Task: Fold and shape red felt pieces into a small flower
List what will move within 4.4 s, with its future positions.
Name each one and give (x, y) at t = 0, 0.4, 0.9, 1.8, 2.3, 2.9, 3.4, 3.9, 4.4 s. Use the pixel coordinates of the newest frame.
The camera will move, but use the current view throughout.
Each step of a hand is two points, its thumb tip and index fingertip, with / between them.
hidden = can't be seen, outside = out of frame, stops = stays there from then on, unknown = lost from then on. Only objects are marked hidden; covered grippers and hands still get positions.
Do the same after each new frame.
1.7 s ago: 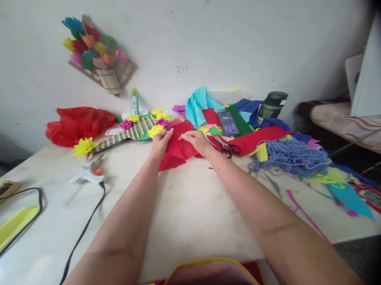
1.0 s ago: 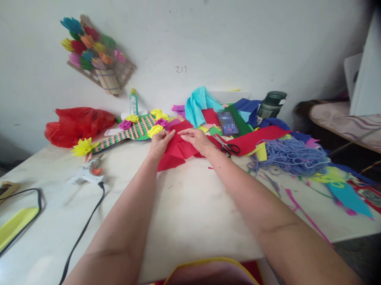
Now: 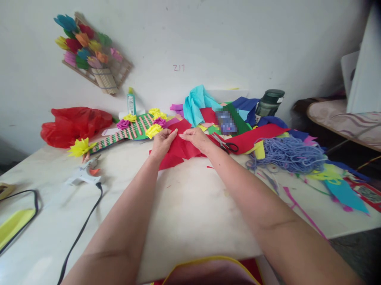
red felt square: (178, 144) (178, 146) (179, 146) (179, 147) (178, 144) (179, 142) (180, 142) (180, 142) (177, 128)
left hand: (179, 131)/(172, 138) (179, 133)/(175, 138) (179, 131)/(173, 140) (180, 131)/(173, 140) (175, 129)/(169, 139) (175, 130)/(169, 139) (179, 136)/(176, 139) (178, 135)/(176, 137) (167, 125)/(165, 131)
right hand: (179, 135)/(187, 140) (179, 137)/(187, 141) (179, 136)/(187, 141) (179, 136)/(187, 141) (179, 137)/(183, 142) (181, 137)/(184, 140) (182, 135)/(185, 139) (182, 136)/(186, 139) (188, 122)/(187, 127)

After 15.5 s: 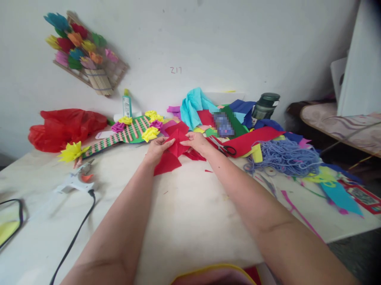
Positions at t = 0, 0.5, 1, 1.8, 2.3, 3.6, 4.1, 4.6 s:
red felt square: (178, 144) (178, 144) (178, 143) (178, 145) (177, 145) (178, 145) (178, 146) (181, 153)
left hand: (175, 142)/(172, 142) (177, 143)/(173, 144) (178, 142)/(174, 145) (178, 147)/(174, 147) (177, 143)/(176, 143) (178, 145)/(178, 142) (179, 148)/(179, 143) (183, 155)/(185, 151)

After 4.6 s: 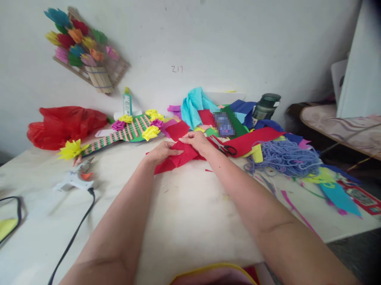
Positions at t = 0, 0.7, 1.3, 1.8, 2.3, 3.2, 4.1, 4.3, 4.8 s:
red felt square: (182, 152) (172, 141) (171, 139) (172, 140) (172, 140) (173, 138) (178, 141) stops
left hand: (183, 154)/(185, 150) (173, 141)/(172, 139) (175, 141)/(173, 140) (175, 142)/(174, 139) (171, 138)/(173, 137) (175, 139)/(175, 139) (181, 144)/(180, 144) (182, 143)/(179, 145) (179, 143)/(174, 147)
right hand: (180, 140)/(183, 141) (185, 145)/(171, 141) (175, 147)/(173, 147) (175, 145)/(177, 147) (176, 144)/(179, 148) (179, 140)/(180, 142) (179, 148)/(184, 142) (178, 146)/(183, 145) (179, 143)/(185, 141)

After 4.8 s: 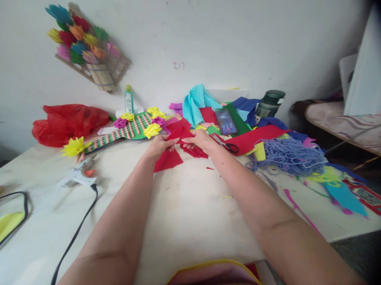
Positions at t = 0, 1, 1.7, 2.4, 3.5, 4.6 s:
red felt square: (180, 136) (179, 138) (179, 140) (181, 144) (180, 142) (179, 137)
left hand: (180, 140)/(175, 145) (179, 139)/(175, 140) (179, 141)/(175, 139) (182, 144)/(177, 142) (176, 139)/(176, 137) (177, 134)/(177, 130)

